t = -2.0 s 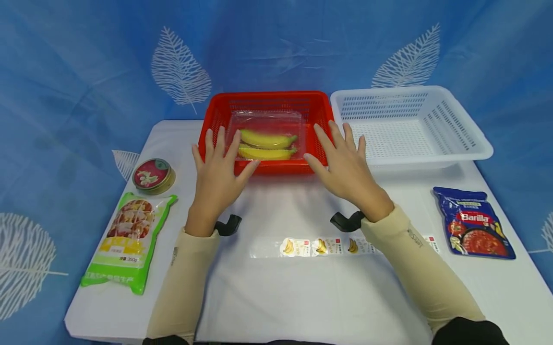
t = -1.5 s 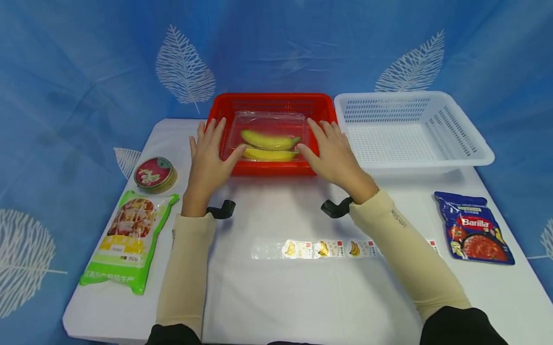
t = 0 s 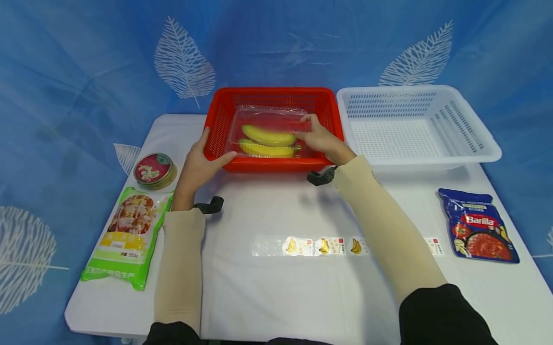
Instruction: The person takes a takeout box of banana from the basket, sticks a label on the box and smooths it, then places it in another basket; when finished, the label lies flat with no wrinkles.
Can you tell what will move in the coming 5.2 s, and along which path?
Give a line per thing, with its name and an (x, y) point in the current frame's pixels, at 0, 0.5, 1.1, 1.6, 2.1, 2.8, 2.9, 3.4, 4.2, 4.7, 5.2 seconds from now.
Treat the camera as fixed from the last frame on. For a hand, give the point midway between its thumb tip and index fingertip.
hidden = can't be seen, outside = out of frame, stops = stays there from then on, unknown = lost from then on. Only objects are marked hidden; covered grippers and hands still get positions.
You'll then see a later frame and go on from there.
clear plastic box of bananas: (269, 133) (268, 133) (270, 134) (271, 132) (273, 124) (286, 119) (286, 118) (295, 133) (314, 175) (324, 210) (334, 213)
right hand: (300, 127) (299, 127) (306, 120) (308, 115) (313, 109) (332, 102) (334, 103) (347, 114) (372, 158) (381, 192) (385, 199)

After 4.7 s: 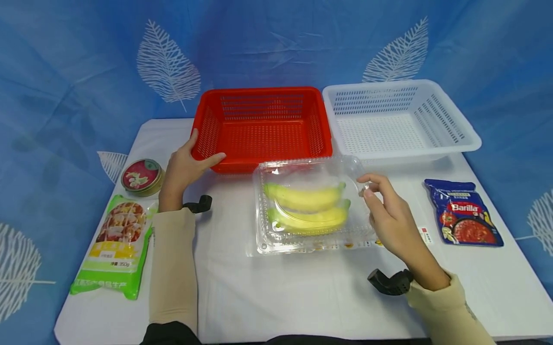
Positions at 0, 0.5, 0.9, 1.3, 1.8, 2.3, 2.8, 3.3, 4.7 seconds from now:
clear plastic box of bananas: (309, 204) (320, 208) (328, 203) (329, 199) (330, 198) stops
left hand: (208, 139) (208, 139) (207, 139) (207, 139) (208, 139) (206, 139) (195, 139) (218, 186) (288, 246)
right hand: (365, 185) (370, 192) (373, 189) (374, 186) (375, 183) (375, 184) (379, 182) stops

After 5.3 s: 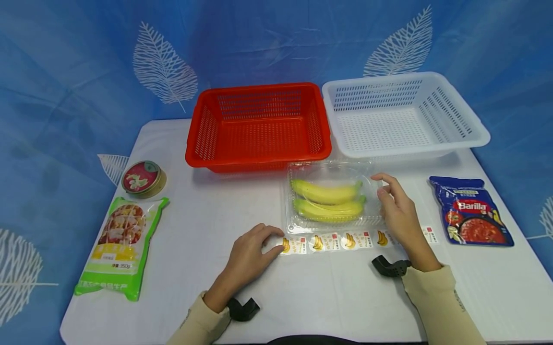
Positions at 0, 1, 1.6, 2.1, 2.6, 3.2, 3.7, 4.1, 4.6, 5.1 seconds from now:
white banana label sticker: (293, 245) (292, 246) (293, 248) (294, 257) (295, 258) (306, 250) (282, 271) (282, 271) (285, 267) (308, 272)
left hand: (285, 245) (283, 244) (281, 246) (281, 261) (282, 256) (301, 252) (278, 257) (279, 299) (280, 289) (297, 274)

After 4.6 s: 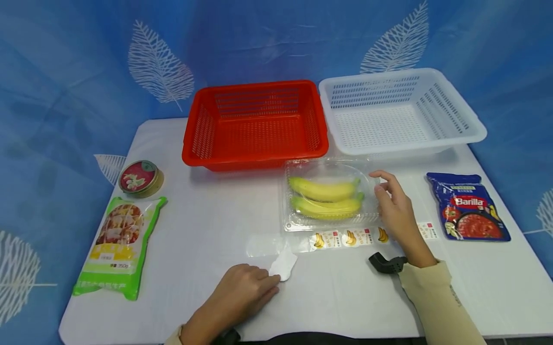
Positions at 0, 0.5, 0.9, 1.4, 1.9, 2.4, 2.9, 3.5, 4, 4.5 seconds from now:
white banana label sticker: (283, 265) (306, 270) (319, 245) (334, 218) (350, 196) (345, 189) (339, 190) stops
left hand: (278, 287) (296, 272) (308, 248) (329, 227) (341, 199) (339, 193) (332, 192) (324, 191) stops

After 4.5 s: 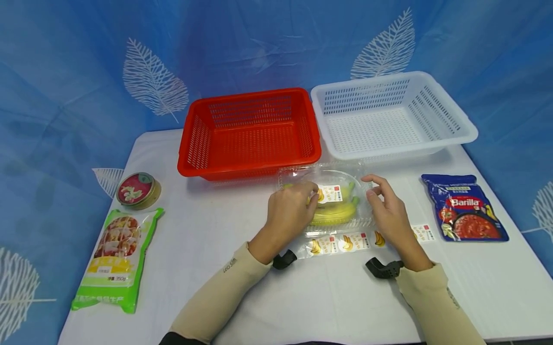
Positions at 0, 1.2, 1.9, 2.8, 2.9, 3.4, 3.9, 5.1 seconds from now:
left hand: (318, 193) (309, 191) (286, 199) (291, 202) stops
right hand: (369, 183) (370, 183) (370, 183) (369, 184) (369, 184) (384, 172) (427, 152) (463, 135)

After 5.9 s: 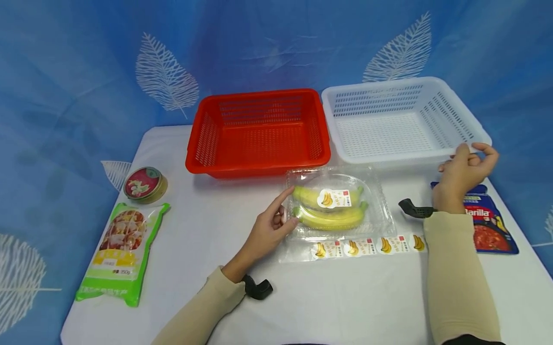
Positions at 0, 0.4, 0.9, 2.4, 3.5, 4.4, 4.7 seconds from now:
clear plastic box of bananas: (334, 202) (346, 207) (356, 202) (371, 161) (397, 117) (389, 125) (387, 128)
white banana label sticker: (334, 198) (341, 202) (352, 197) (370, 152) (397, 106) (388, 115) (388, 119)
left hand: (298, 205) (302, 209) (307, 205) (326, 156) (361, 107) (359, 111) (361, 114)

